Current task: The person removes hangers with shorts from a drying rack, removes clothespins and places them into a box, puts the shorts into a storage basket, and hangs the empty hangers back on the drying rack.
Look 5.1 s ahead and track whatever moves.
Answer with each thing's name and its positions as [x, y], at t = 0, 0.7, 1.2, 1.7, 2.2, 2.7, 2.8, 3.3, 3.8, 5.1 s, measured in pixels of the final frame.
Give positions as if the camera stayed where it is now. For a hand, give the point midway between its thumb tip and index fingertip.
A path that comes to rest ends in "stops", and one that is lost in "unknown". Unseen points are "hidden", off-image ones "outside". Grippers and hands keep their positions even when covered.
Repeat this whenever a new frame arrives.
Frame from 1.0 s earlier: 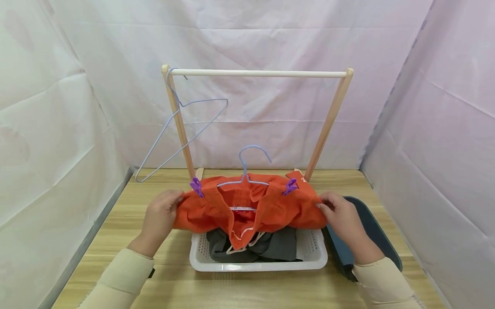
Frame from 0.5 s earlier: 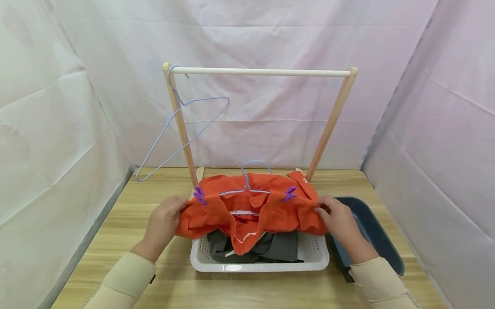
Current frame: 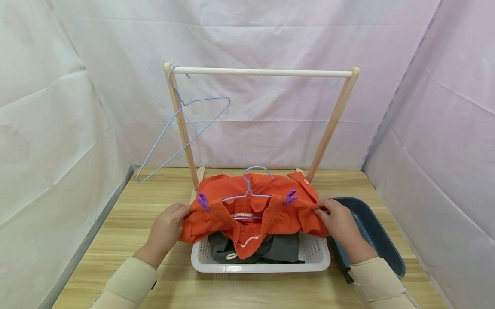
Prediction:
purple clothespin: [290, 198] [291, 199] [292, 200] [292, 202] [292, 202] [292, 200] [292, 200] [292, 200] [291, 201] [307, 195]
left hand: [186, 212] [186, 220] [187, 222] stops
right hand: [317, 212] [317, 212] [316, 212] [306, 205] [294, 198] [291, 201] [291, 202] [290, 203] [291, 203] [309, 197]

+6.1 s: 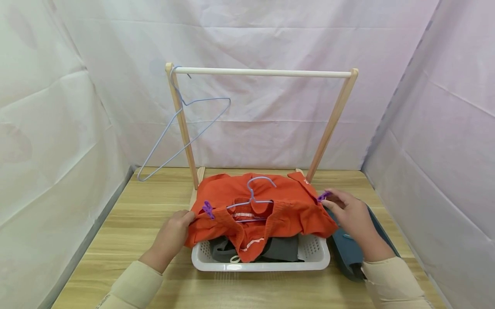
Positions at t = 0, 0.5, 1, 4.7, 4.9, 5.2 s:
purple clothespin: [324, 197] [338, 197] [350, 205] hidden hidden hidden
right hand: [326, 198] [338, 198] [346, 208] [347, 244] stops

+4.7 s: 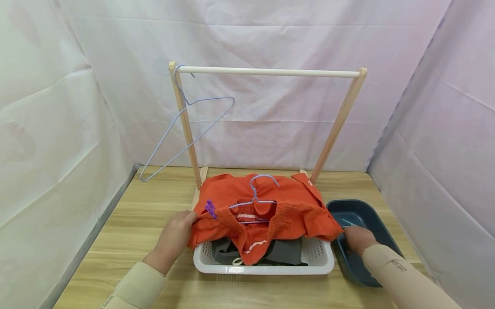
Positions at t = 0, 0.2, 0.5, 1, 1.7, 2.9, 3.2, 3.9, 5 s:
right hand: [351, 248] [351, 248] [352, 248] [352, 234] [349, 217] [307, 210] [291, 211] [249, 211] [211, 203]

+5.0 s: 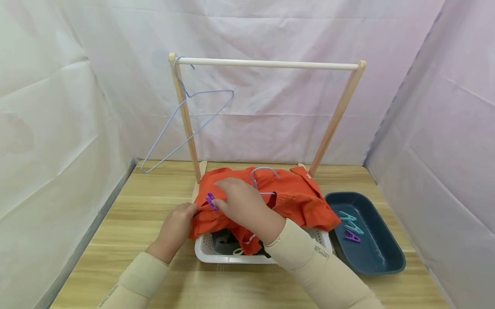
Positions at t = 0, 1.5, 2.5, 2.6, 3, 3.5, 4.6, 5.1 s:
purple clothespin: [211, 202] [208, 201] [206, 198] [206, 198] hidden hidden [238, 194] [256, 192]
right hand: [212, 195] [206, 205] [204, 204] [204, 203] [201, 201] [201, 201] [233, 200] [250, 197]

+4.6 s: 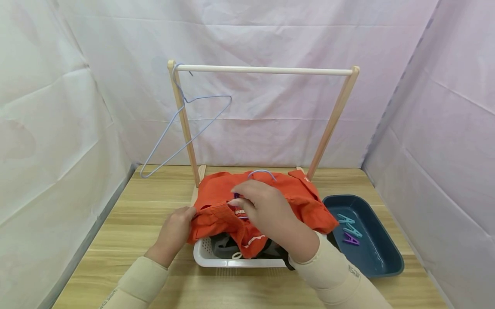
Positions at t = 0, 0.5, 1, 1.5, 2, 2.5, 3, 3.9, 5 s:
purple clothespin: [236, 197] [253, 194] [269, 196] [285, 199] [300, 202] [315, 197] [329, 197] [343, 212] [346, 233]
right hand: [230, 202] [247, 199] [266, 202] [280, 205] [296, 207] [309, 204] [325, 200] [341, 217] [350, 243]

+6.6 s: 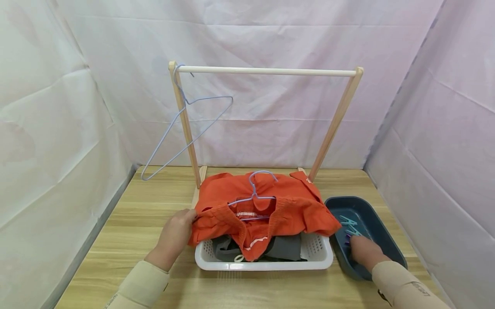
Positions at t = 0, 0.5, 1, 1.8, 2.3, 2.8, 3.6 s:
purple clothespin: [347, 246] [349, 249] [351, 252] [353, 257] [353, 257] hidden hidden

